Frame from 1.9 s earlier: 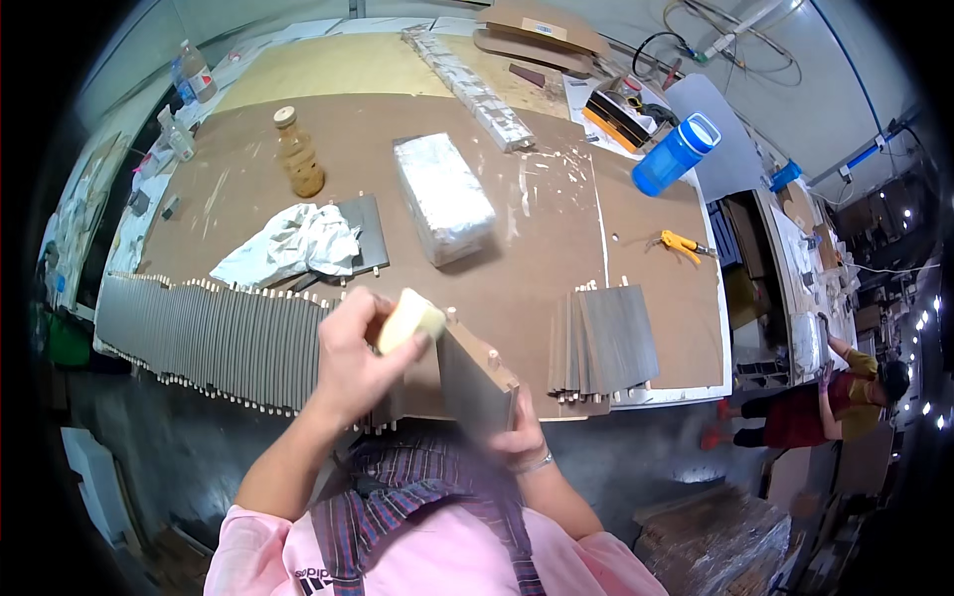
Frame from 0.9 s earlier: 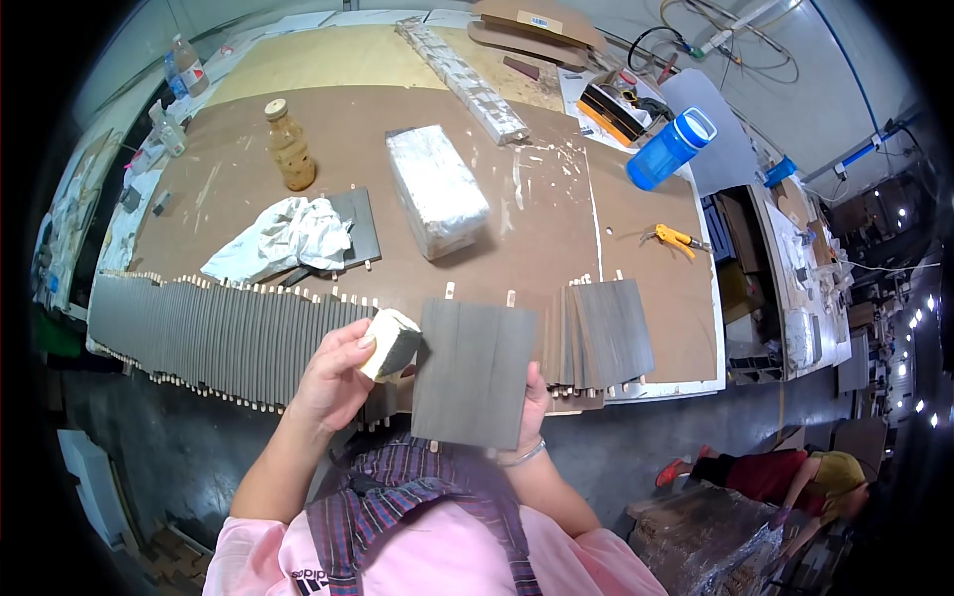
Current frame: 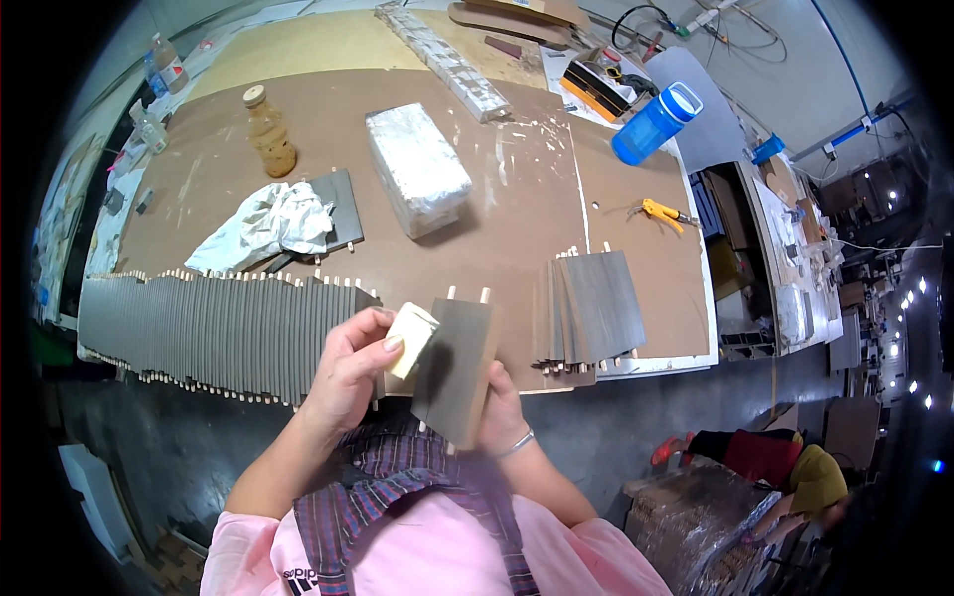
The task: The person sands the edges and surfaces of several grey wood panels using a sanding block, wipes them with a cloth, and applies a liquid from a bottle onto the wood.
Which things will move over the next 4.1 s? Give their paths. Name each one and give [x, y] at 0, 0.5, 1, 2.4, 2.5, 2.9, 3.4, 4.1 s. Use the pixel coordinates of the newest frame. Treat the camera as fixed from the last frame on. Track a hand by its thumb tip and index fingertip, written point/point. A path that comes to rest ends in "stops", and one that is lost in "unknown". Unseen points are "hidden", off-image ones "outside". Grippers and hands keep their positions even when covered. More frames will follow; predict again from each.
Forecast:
yellow sanding sponge block: [411, 340] [447, 351] [448, 357] [463, 397] [475, 410] [449, 395] [398, 370] [377, 339]
grey wood panel with dowels: [455, 371] [466, 381] [469, 386] [473, 340] [470, 339] [472, 338] [487, 332] [469, 341]
left hand: [397, 342]/[409, 326] [453, 370]/[431, 335] [454, 371]/[429, 340] [455, 413]/[460, 376] [460, 427]/[473, 391] [426, 405]/[445, 383] [373, 382]/[389, 358] [357, 343]/[389, 315]
right hand: [495, 362]/[439, 338] [483, 403]/[444, 346] [486, 421]/[451, 342] [530, 318]/[456, 295] [527, 315]/[456, 293] [524, 316]/[460, 298] [548, 311]/[480, 283] [534, 319]/[453, 295]

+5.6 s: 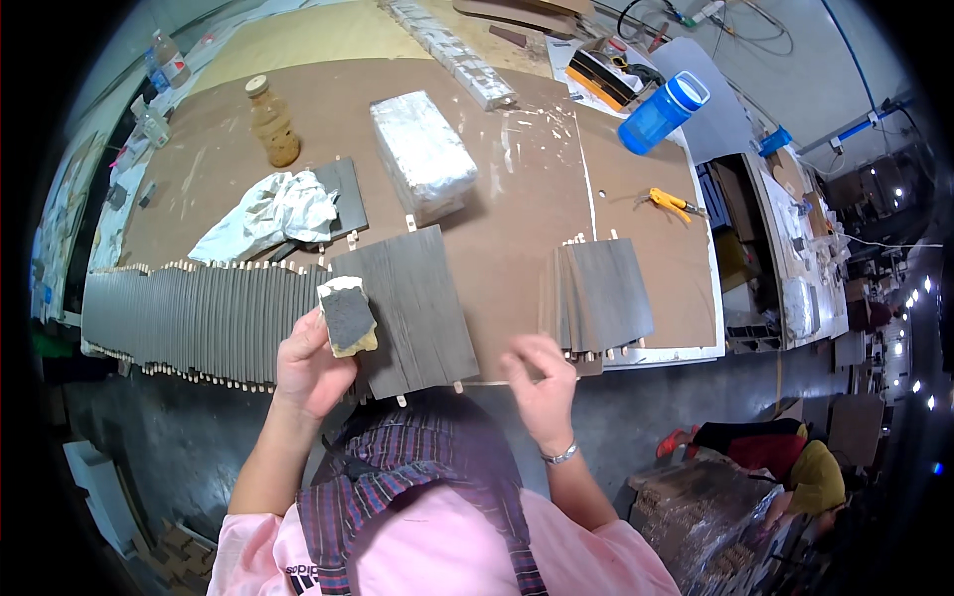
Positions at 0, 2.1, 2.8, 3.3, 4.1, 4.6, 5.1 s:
yellow sanding sponge block: [347, 316] [390, 293] [468, 368] [397, 329] [380, 314] [584, 259] [553, 307]
grey wood panel with dowels: [405, 313] [529, 348] [500, 348] [479, 346] [465, 329] [620, 303] [591, 297]
left hand: [321, 321]/[350, 289] [381, 304]/[383, 276] [457, 386]/[453, 347] [386, 330]/[408, 308] [367, 315]/[388, 293] [581, 253]/[577, 259] [555, 306]/[549, 298]
right hand: [527, 345]/[525, 324] [518, 341]/[470, 345] [498, 353]/[449, 357] [469, 347]/[428, 368] [527, 355]/[500, 337] [668, 314]/[671, 298] [600, 335]/[618, 308]

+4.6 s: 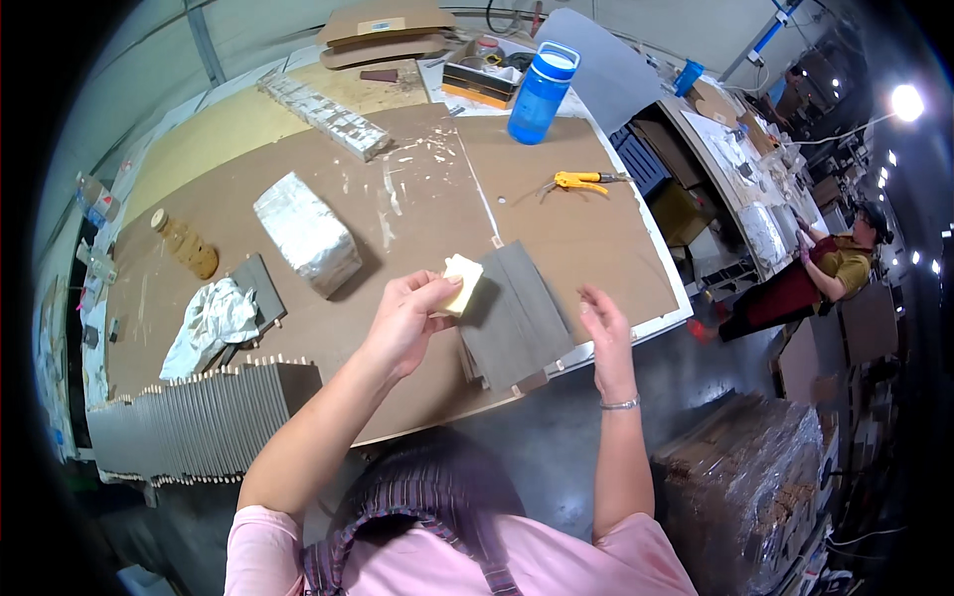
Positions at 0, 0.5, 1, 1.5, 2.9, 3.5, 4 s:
yellow sanding sponge block: [461, 285] [446, 342] [434, 329] [283, 344] [264, 471] [305, 444] [357, 488]
grey wood panel with dowels: [514, 316] [489, 317] stops
stack of grey wood panels: [510, 323] [493, 318] stops
grey wood panel with dowels: hidden hidden hidden hidden [367, 396] [365, 416] [344, 409]
left hand: [453, 280]/[456, 286] [443, 341]/[444, 333] [433, 323]/[435, 313] [264, 346]/[284, 319] [251, 480]/[265, 449] [307, 460]/[294, 428] [366, 500]/[341, 471]
right hand: [585, 305]/[589, 285] [518, 349]/[535, 314] [533, 337]/[515, 311] [557, 355]/[560, 305] [395, 412]/[375, 378] [408, 375]/[349, 384] [375, 379]/[326, 394]

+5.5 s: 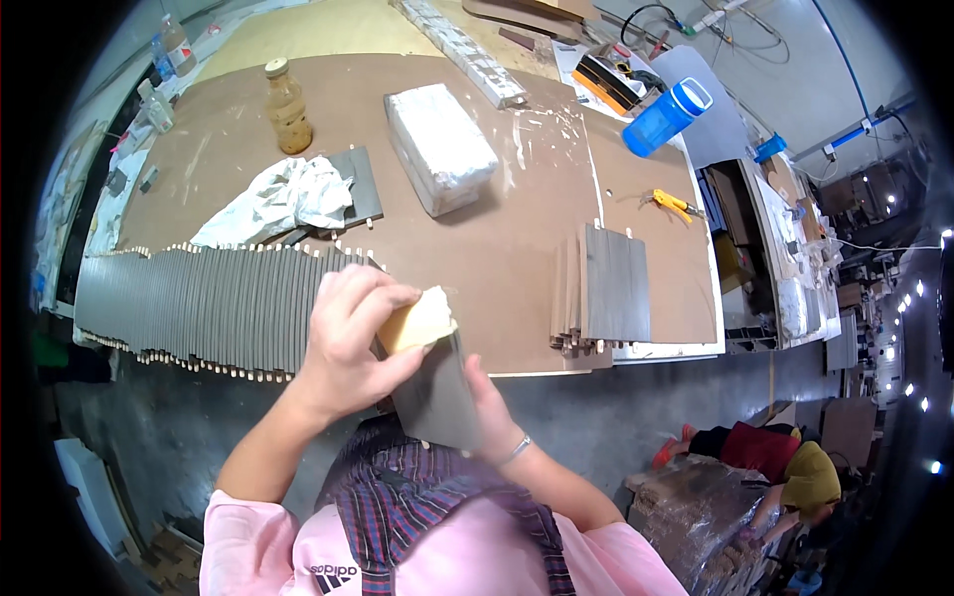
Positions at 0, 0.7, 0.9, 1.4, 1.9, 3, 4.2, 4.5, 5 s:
yellow sanding sponge block: [419, 322] [400, 321] [414, 339] [382, 306] [384, 293] [435, 376] [394, 369] [421, 396] [424, 392]
grey wood panel with dowels: [437, 390] [455, 359] [460, 366] [456, 368] [482, 369] [486, 327] [542, 333] [536, 345] [511, 362]
left hand: [413, 346]/[407, 303] [414, 336]/[383, 308] [425, 356]/[395, 324] [396, 318]/[368, 297] [393, 304]/[368, 282] [415, 388]/[427, 359] [391, 392]/[385, 354] [403, 406]/[426, 369] [405, 401]/[425, 367]
right hand: [470, 349]/[414, 350] [469, 401]/[442, 339] [468, 406]/[441, 327] [482, 427]/[442, 334] [529, 404]/[456, 338] [542, 305]/[473, 286] [626, 336]/[527, 280] [612, 349]/[517, 291] [589, 364]/[483, 311]

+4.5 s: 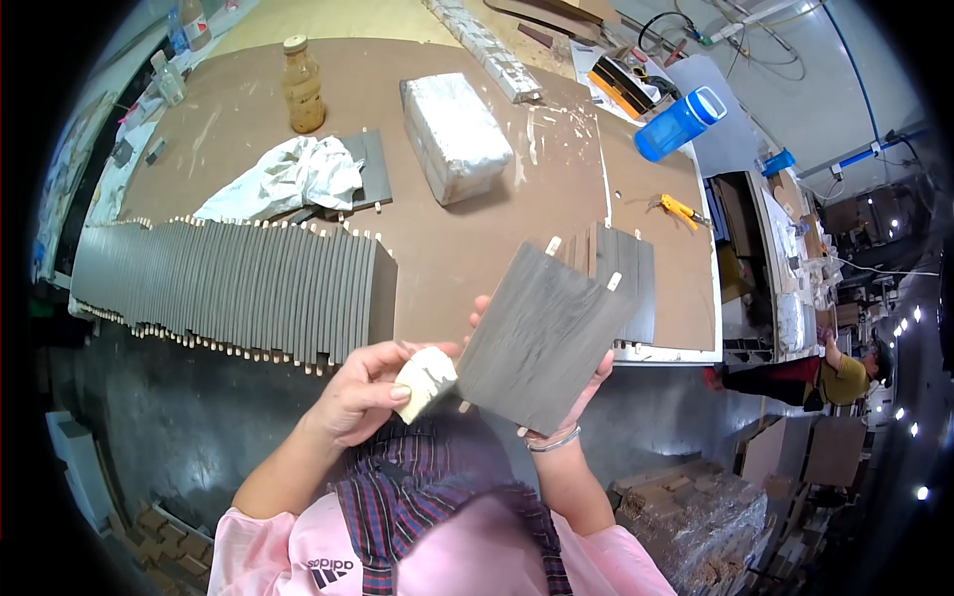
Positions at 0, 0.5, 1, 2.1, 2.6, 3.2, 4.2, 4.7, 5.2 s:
yellow sanding sponge block: [425, 383] [428, 379] [447, 394] [448, 398] [461, 404] [430, 388] [446, 395] [496, 418] [513, 409]
grey wood panel with dowels: [544, 338] [519, 354] [500, 372] [494, 376] [493, 355] [493, 354] [494, 342] [478, 342] [464, 329]
left hand: [407, 392]/[431, 356] [408, 387]/[430, 354] [443, 409]/[447, 380] [441, 416]/[445, 390] [457, 418]/[458, 384] [428, 407]/[421, 368] [425, 405]/[440, 383] [477, 430]/[490, 402] [483, 413]/[504, 388]
right hand: [621, 347]/[528, 283] [597, 360]/[492, 301] [523, 340]/[561, 285] [510, 322]/[520, 291] [529, 362]/[520, 326] [553, 322]/[475, 307] [557, 313]/[482, 289] [546, 315]/[462, 300] [516, 325]/[462, 324]

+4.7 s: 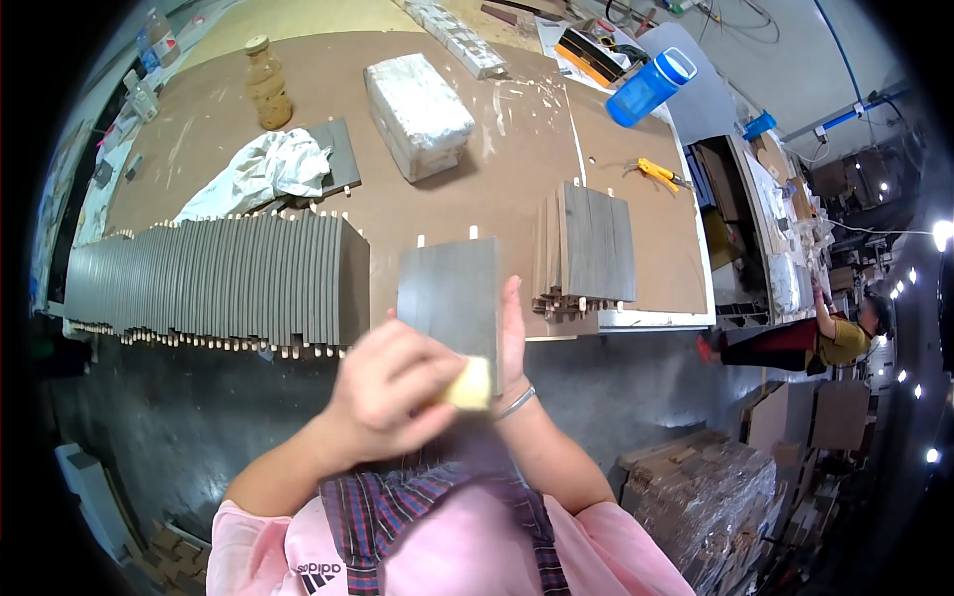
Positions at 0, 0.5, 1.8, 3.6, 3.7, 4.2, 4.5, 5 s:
yellow sanding sponge block: [467, 383] [485, 374] [339, 290] [400, 368] [408, 355] [404, 385] [395, 363] [385, 345]
grey wood panel with dowels: [449, 310] [434, 298] [448, 346] [516, 293] [514, 289] [505, 289] [491, 293] [476, 305]
left hand: [449, 398]/[457, 365] [455, 381]/[472, 350] [335, 309]/[327, 275] [397, 389]/[395, 346] [408, 377]/[401, 330] [390, 390]/[415, 364] [380, 368]/[399, 340] [374, 361]/[378, 322]
right hand: [517, 277]/[429, 269] [487, 290]/[430, 293] [527, 301]/[445, 288] [570, 281]/[563, 242] [568, 277]/[559, 242] [554, 311]/[574, 258] [543, 319]/[569, 271] [535, 327]/[559, 296]

